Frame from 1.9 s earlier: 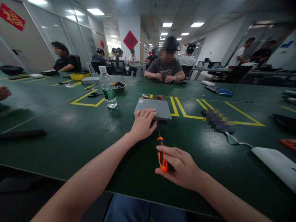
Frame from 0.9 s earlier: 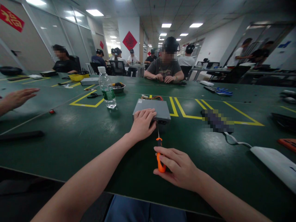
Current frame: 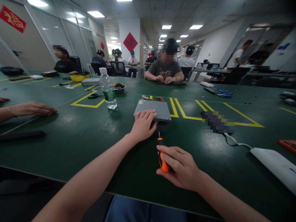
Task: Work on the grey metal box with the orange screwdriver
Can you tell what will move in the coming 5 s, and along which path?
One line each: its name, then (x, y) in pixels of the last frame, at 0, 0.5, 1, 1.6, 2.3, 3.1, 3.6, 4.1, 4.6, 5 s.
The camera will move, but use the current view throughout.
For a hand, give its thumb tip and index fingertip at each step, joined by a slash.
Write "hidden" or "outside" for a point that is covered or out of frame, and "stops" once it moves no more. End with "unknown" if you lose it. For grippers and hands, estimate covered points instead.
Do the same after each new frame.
orange and black screwdriver: (161, 150) (161, 151) (159, 151) (160, 151) (162, 151) (174, 150) (174, 150) (172, 152) (176, 152) (173, 152)
right hand: (158, 172)/(159, 159) (158, 173)/(159, 158) (159, 173)/(154, 156) (158, 173)/(154, 157) (159, 173)/(160, 159) (173, 164)/(170, 156) (175, 171)/(168, 154) (167, 171)/(169, 158) (171, 168)/(173, 158) (169, 177)/(163, 155)

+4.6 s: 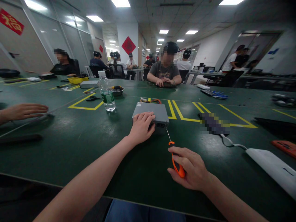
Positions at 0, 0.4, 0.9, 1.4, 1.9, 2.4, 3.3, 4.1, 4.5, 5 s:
orange and black screwdriver: (174, 154) (171, 154) (167, 154) (169, 153) (173, 153) (169, 153) (168, 153) (163, 154) (162, 153) (159, 154)
right hand: (169, 170)/(171, 160) (168, 179)/(162, 157) (166, 175)/(164, 160) (165, 175)/(166, 159) (169, 169)/(168, 159) (167, 174)/(164, 159) (168, 174)/(164, 158) (162, 174)/(162, 160) (161, 173)/(160, 159) (157, 174)/(157, 162)

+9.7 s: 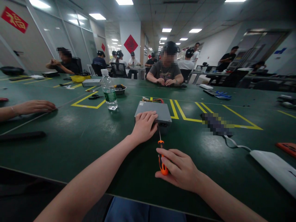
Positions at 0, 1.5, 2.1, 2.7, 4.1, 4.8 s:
orange and black screwdriver: (162, 153) (163, 153) (167, 150) (169, 145) (177, 149) (175, 153)
right hand: (158, 174)/(160, 163) (165, 159)/(159, 156) (162, 148)/(163, 150) (167, 151)/(163, 147) (174, 157)/(170, 157) (173, 156)/(174, 157)

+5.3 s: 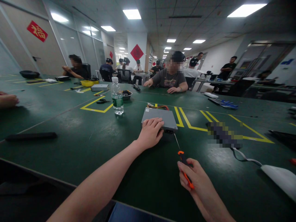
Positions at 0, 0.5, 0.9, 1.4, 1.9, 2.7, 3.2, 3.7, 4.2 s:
orange and black screwdriver: (184, 164) (178, 163) (180, 164) (178, 159) (177, 159) (178, 159) (185, 156) (185, 154) (186, 153)
right hand: (177, 159)/(181, 163) (176, 150)/(171, 156) (178, 152)/(175, 157) (173, 148)/(173, 154) (175, 148)/(170, 150) (176, 149)/(171, 151) (180, 151)/(185, 145) (181, 155)/(185, 148) (181, 156)/(179, 152)

